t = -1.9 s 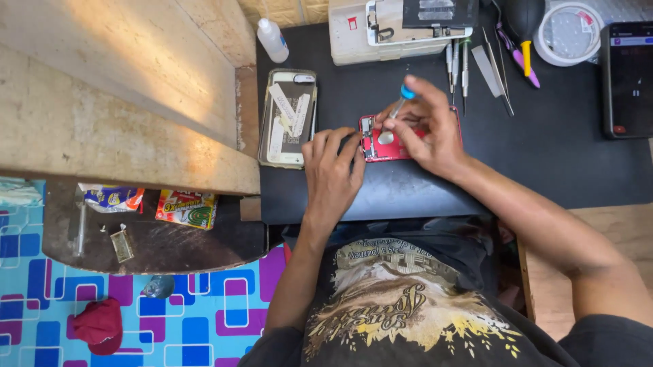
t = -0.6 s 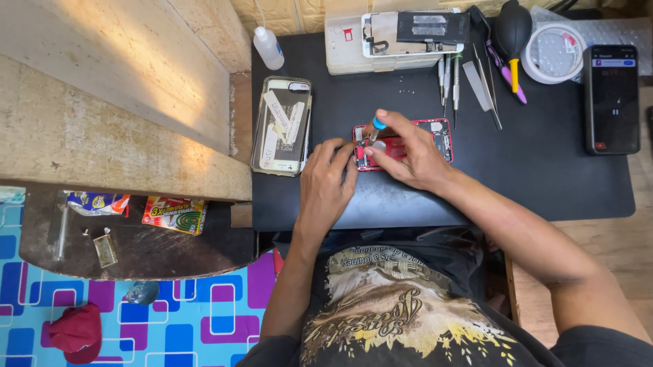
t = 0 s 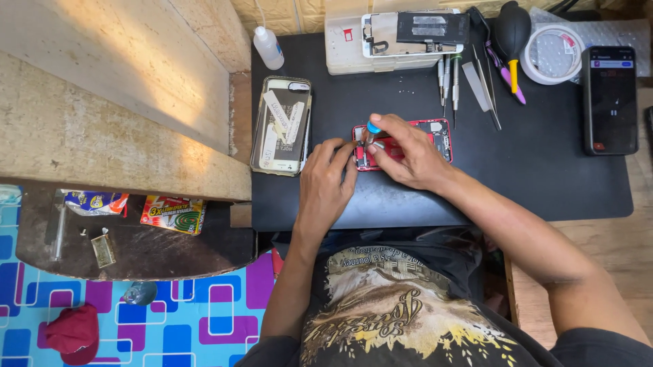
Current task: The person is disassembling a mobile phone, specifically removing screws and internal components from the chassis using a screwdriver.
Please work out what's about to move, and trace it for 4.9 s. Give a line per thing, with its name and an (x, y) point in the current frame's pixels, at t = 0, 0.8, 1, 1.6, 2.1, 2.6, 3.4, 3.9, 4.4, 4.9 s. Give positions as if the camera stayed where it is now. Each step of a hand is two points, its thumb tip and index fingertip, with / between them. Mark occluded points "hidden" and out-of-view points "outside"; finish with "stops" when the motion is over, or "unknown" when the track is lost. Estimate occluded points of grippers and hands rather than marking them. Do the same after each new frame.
blue-capped precision screwdriver: (369, 137) (372, 132) (373, 132) (376, 131) (398, 106) (453, 59) (383, 90) (353, 100) (364, 84) (393, 108)
left hand: (352, 157)/(356, 145) (352, 157)/(357, 145) (352, 157)/(356, 145) (352, 158)/(357, 146) (376, 177)/(358, 132) (377, 171)/(364, 136) (378, 166)/(358, 141) stops
right hand: (372, 148)/(371, 119) (373, 148)/(375, 111) (372, 149)/(375, 110) (372, 146)/(380, 105) (383, 129)/(421, 71) (431, 72)/(444, 58) (372, 95)/(373, 89) (344, 104)/(341, 101) (354, 97)/(352, 87) (375, 132)/(410, 70)

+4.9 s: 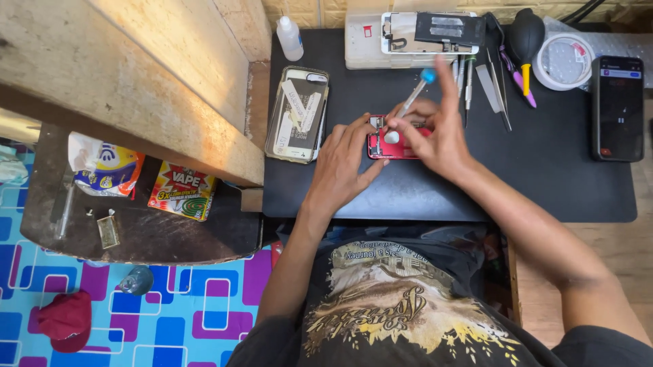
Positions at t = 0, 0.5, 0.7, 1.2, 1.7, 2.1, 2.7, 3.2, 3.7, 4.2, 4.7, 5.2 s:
blue-capped precision screwdriver: (410, 99) (404, 122) (407, 120) (411, 118) (409, 113) (397, 115) (393, 118) (388, 122) (387, 124) (391, 118) (395, 118) (408, 107)
left hand: (385, 159)/(374, 131) (391, 162)/(379, 124) (391, 161)/(381, 127) (388, 157)/(377, 135) (388, 152)/(379, 129) (384, 153)/(372, 128) (385, 152)/(369, 130) (384, 153)/(370, 130) (383, 153)/(370, 129) (383, 153)/(370, 125) (382, 153)/(374, 127) (377, 145)/(376, 140)
right hand: (390, 122)/(430, 62) (397, 133)/(414, 94) (398, 132)/(417, 93) (402, 129)/(423, 90) (403, 124)/(426, 84) (389, 126)/(405, 88) (388, 129)/(400, 92) (385, 134)/(390, 100) (380, 137)/(387, 99) (388, 132)/(393, 95) (386, 136)/(403, 91) (395, 124)/(429, 76)

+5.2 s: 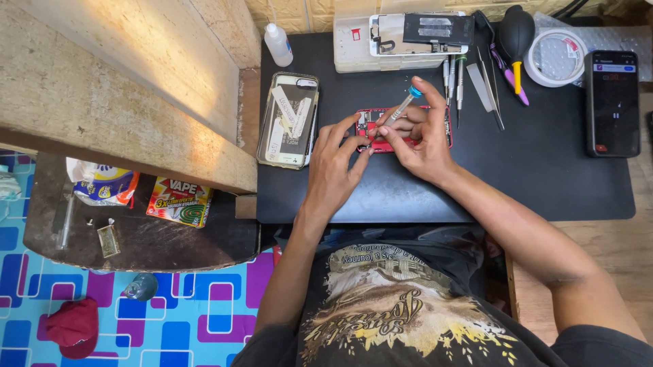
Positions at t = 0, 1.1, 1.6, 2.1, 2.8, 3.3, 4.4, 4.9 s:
blue-capped precision screwdriver: (397, 111) (411, 100) (414, 100) (415, 99) (405, 101) (399, 103) (416, 93) (415, 93)
small metal bracket: hidden hidden hidden hidden hidden (371, 137) (350, 98) (348, 95)
left hand: (368, 149)/(367, 144) (347, 98)/(350, 98) (349, 104)/(356, 101) (371, 144)/(365, 132) (368, 146)/(366, 135) (368, 146)/(365, 136) (352, 104)/(348, 106) (346, 93)/(343, 90)
right hand: (386, 128)/(417, 80) (396, 113)/(441, 64) (398, 112)/(443, 64) (398, 111)/(441, 65) (391, 115)/(428, 66) (386, 119)/(420, 71) (400, 104)/(441, 63) (397, 107)/(437, 65)

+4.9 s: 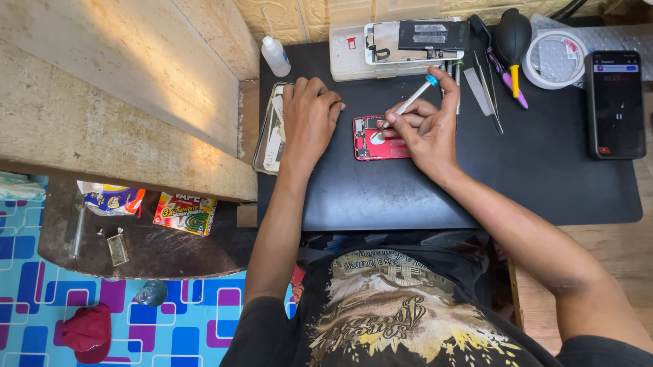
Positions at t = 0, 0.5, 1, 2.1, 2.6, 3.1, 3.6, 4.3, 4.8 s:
blue-capped precision screwdriver: (407, 103) (407, 106) (404, 107) (488, 44) (472, 79) (479, 80) stops
left hand: (342, 103)/(338, 100) (339, 102)/(341, 91) (346, 100)/(346, 98) (362, 164)/(355, 143) stops
right hand: (390, 117)/(428, 74) (389, 118)/(426, 75) (390, 117)/(428, 70) (476, 53)/(522, 11) (465, 89)/(474, 82) (447, 92)/(443, 84) (454, 89)/(453, 82) (449, 91)/(461, 91) (452, 95)/(459, 88)

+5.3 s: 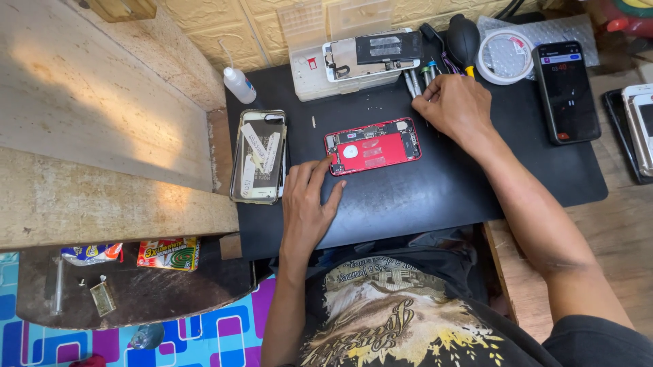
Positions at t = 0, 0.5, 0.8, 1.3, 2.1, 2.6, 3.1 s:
pair of silver precision screwdrivers: (414, 90) (424, 87) (422, 87) (427, 88) (435, 86) (481, 89) (424, 173)
left hand: (342, 184)/(333, 161) (342, 182)/(332, 159) (342, 181)/(332, 158) (342, 181)/(332, 158) (343, 182)/(332, 158) (349, 184)/(338, 166) (430, 186)/(433, 187)
right hand: (420, 101)/(427, 102) (429, 94)/(431, 94) (424, 104)/(427, 94) (432, 102)/(432, 92) (446, 100)/(442, 93) (497, 112)/(495, 100) (444, 209)/(437, 186)

